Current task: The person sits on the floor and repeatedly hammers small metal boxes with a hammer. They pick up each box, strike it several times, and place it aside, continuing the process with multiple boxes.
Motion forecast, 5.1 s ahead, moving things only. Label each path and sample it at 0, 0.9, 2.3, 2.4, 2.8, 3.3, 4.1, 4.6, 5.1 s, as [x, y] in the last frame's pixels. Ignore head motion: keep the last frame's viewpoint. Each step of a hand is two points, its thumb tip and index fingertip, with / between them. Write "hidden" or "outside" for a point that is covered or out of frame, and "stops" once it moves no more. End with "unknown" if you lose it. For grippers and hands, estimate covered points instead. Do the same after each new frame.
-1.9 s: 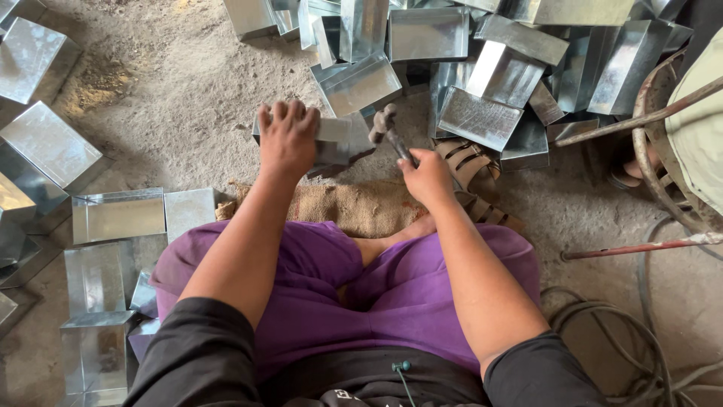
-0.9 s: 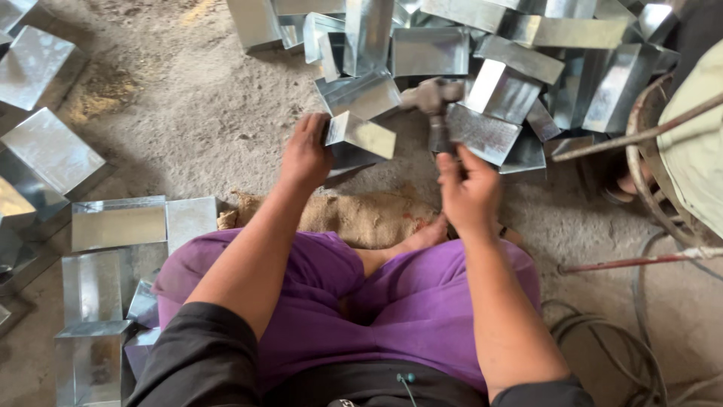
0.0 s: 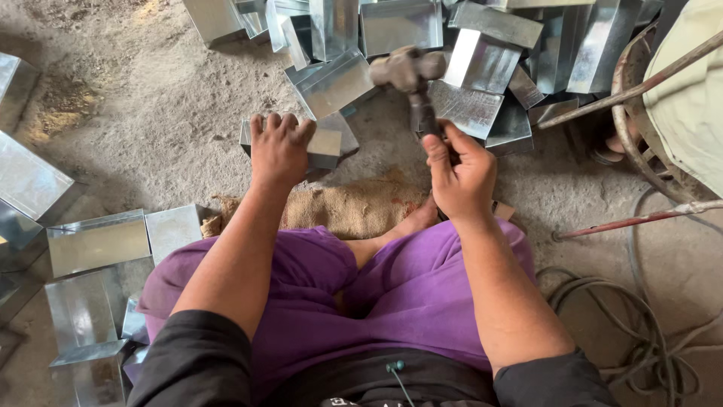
ball-peen hammer: [419, 104] [392, 114] [383, 124] [367, 131] [464, 107] [370, 130] [361, 146] [375, 136] [368, 131]
shiny sheet-metal box: [296, 141] [300, 141] [310, 114] [305, 115] [286, 166] [282, 164] [283, 149] [280, 154] [279, 143]
left hand: [316, 155]/[308, 126] [316, 170]/[286, 109] [331, 159]/[275, 96] [332, 159]/[272, 96] [289, 160]/[269, 142] [282, 163]/[266, 145] [288, 182]/[274, 121] [302, 143]/[265, 114] [277, 158]/[293, 117]
right hand: [427, 139]/[427, 123] [396, 140]/[397, 139] [387, 165]/[391, 147] [378, 160]/[389, 144] [448, 158]/[440, 147] [380, 163]/[384, 157] [366, 168]/[377, 153] [381, 160]/[384, 160] [373, 159]/[378, 153]

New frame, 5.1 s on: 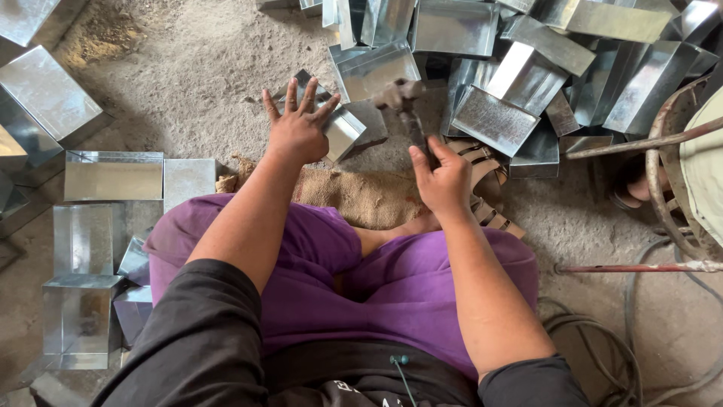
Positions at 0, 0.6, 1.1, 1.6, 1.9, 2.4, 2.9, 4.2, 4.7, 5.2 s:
ball-peen hammer: [411, 122] [417, 130] [423, 127] [401, 136] [402, 135] [428, 116] [369, 124] [405, 212] [393, 226] [393, 226]
shiny sheet-metal box: [319, 118] [327, 121] [325, 123] [327, 119] [317, 123] [313, 127] [301, 135] hidden hidden hidden
dark steel anvil block: [364, 124] [364, 124] [364, 124] [364, 124] [364, 124] [364, 124] [364, 124] [364, 124] [340, 131] [340, 133]
left hand: [313, 131]/[337, 95] [328, 152]/[355, 112] [341, 163]/[330, 86] [333, 160]/[319, 87] [323, 165]/[305, 93] [311, 170]/[303, 101] [300, 175]/[299, 107] [365, 113]/[341, 56] [314, 120]/[296, 128] [313, 109]/[288, 119]
right hand: [411, 150]/[416, 146] [417, 152]/[426, 146] [419, 149]/[423, 144] [402, 156]/[410, 147] [395, 164]/[400, 165] [407, 143]/[419, 123] [368, 145]/[376, 124] [372, 208]/[362, 176] [380, 171]/[394, 151] [371, 137]/[372, 148]

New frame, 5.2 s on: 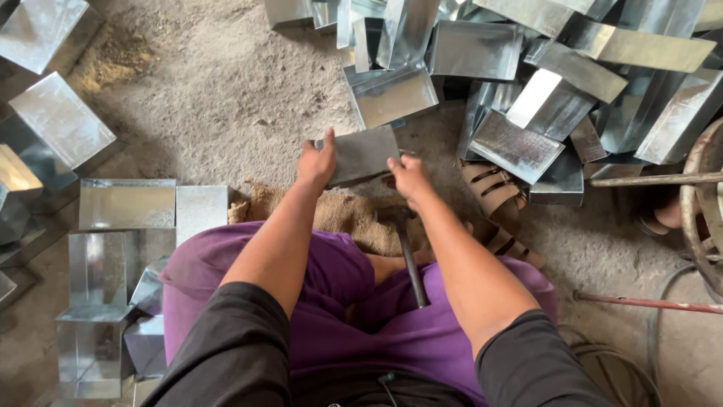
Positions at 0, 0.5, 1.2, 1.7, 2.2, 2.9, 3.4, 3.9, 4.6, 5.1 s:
ball-peen hammer: [408, 251] [408, 251] [408, 251] [446, 242] [470, 227] [465, 231] [466, 233] [497, 263] [489, 264] [450, 219]
shiny sheet-metal box: hidden hidden hidden hidden hidden [101, 327] [106, 336] [130, 294] [28, 130] [318, 151]
dark steel anvil block: [357, 155] [349, 162] [360, 174] stops
left hand: [330, 130]/[304, 139] [321, 128]/[299, 138] [193, 232]/[170, 219] [227, 336]/[202, 341] [182, 361]/[171, 360] [107, 354]/[93, 347] [117, 369]/[103, 358] [120, 329]/[108, 319] [1, 208]/outside [299, 161]/[298, 157]
right hand: [386, 158]/[387, 168] [375, 173]/[376, 176] [438, 181]/[451, 187] [433, 213]/[431, 203] [439, 188]/[448, 148] [431, 180]/[438, 146] [427, 189]/[443, 149] [464, 219]/[474, 184] [456, 216]/[474, 176] [423, 204]/[441, 163]

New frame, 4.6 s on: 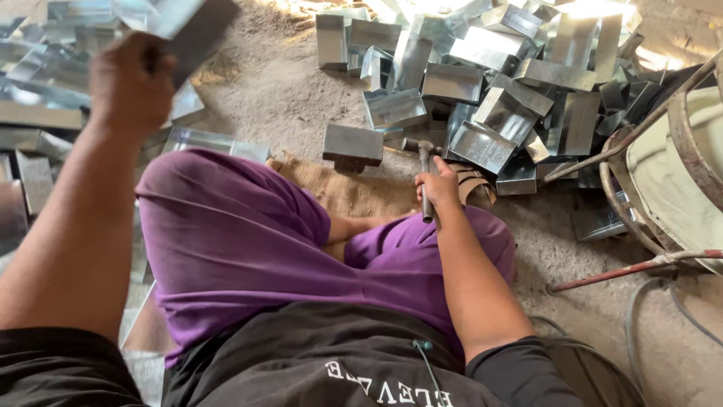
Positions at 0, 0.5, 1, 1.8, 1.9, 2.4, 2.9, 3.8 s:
ball-peen hammer: [425, 175] [401, 156] [382, 116] [383, 119] [384, 117] [408, 85] [416, 81] [468, 44]
shiny sheet-metal box: [186, 32] [322, 127] [322, 134] [332, 129] [334, 132] [325, 145] [352, 119] [328, 132]
left hand: [164, 63]/[163, 56] [308, 131]/[309, 131] [330, 165]/[329, 109] [333, 154]/[331, 109] [338, 152]/[329, 113] [334, 135]/[312, 130] [349, 152]/[333, 91] [331, 128]/[326, 118]
right hand: [419, 179]/[436, 156] [396, 169]/[410, 145] [390, 158]/[395, 129] [391, 158]/[395, 137] [391, 156]/[396, 134] [400, 137]/[397, 118] [417, 134]/[426, 111] [456, 108]/[476, 86]

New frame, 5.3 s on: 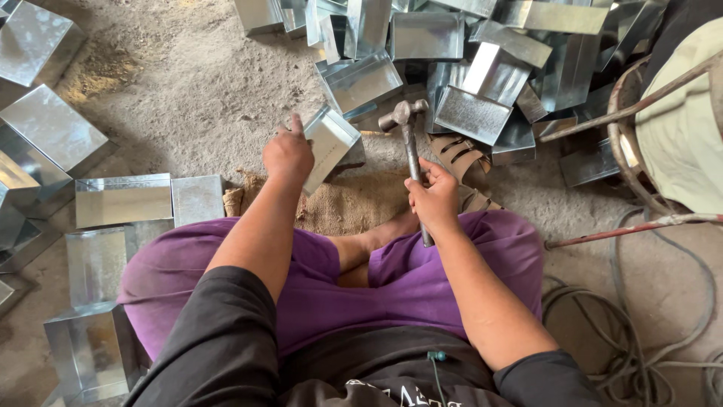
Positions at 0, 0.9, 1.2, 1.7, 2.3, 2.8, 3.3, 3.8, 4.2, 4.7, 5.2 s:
ball-peen hammer: [410, 149] [557, 66] [325, 131] [441, 101] [390, 135] [427, 114] [337, 114] [418, 138] [409, 171] [400, 167] [402, 169]
shiny sheet-metal box: [321, 147] [353, 129] [356, 134] [307, 146] [302, 138] [334, 132] [346, 133] [345, 136] [320, 163] [312, 147] [305, 149]
left hand: [310, 140]/[293, 113] [323, 133]/[320, 111] [326, 136]/[325, 127] [312, 136]/[323, 136] [310, 128]/[320, 127] [307, 133]/[310, 112] [319, 140]/[309, 113] [318, 139]/[314, 115] [301, 149]/[301, 132] [327, 137]/[293, 107] [273, 167]/[248, 95]
right hand: [406, 180]/[417, 157] [488, 151]/[517, 130] [353, 168]/[348, 138] [431, 152]/[448, 121] [397, 173]/[405, 152] [428, 162]/[441, 134] [356, 148]/[359, 127] [413, 171]/[422, 147] [406, 183]/[405, 175] [395, 182]/[397, 168] [398, 184]/[400, 169]

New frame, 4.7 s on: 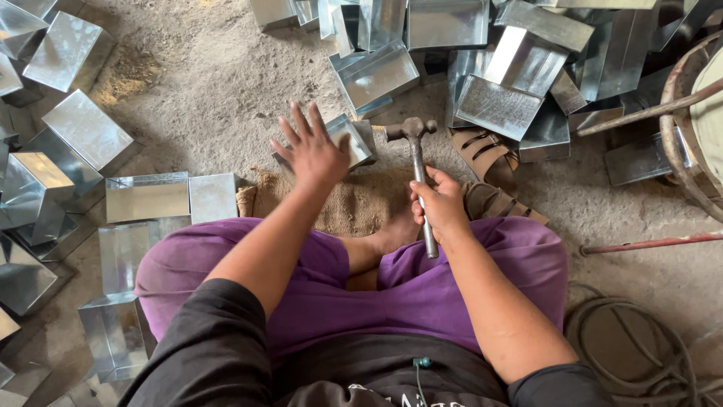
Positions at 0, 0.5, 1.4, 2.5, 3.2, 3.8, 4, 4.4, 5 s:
ball-peen hammer: [418, 167] [421, 169] [418, 150] [384, 162] [563, 120] [429, 120] [509, 83] [393, 141] [404, 130]
shiny sheet-metal box: [328, 147] [321, 149] [329, 147] [319, 147] [309, 159] [330, 113] [334, 113] stops
left hand: [342, 137]/[309, 106] [290, 167]/[264, 96] [312, 120]/[313, 119] [330, 183]/[314, 112] [317, 151]/[295, 144] [341, 163]/[293, 93] [348, 157]/[301, 93] stops
right hand: [413, 183]/[416, 168] [415, 184]/[419, 169] [417, 190]/[427, 165] [396, 189]/[399, 168] [497, 175]/[522, 163] [432, 169]/[444, 146] [486, 164]/[506, 141] [402, 176]/[410, 151] [410, 174]/[420, 154]

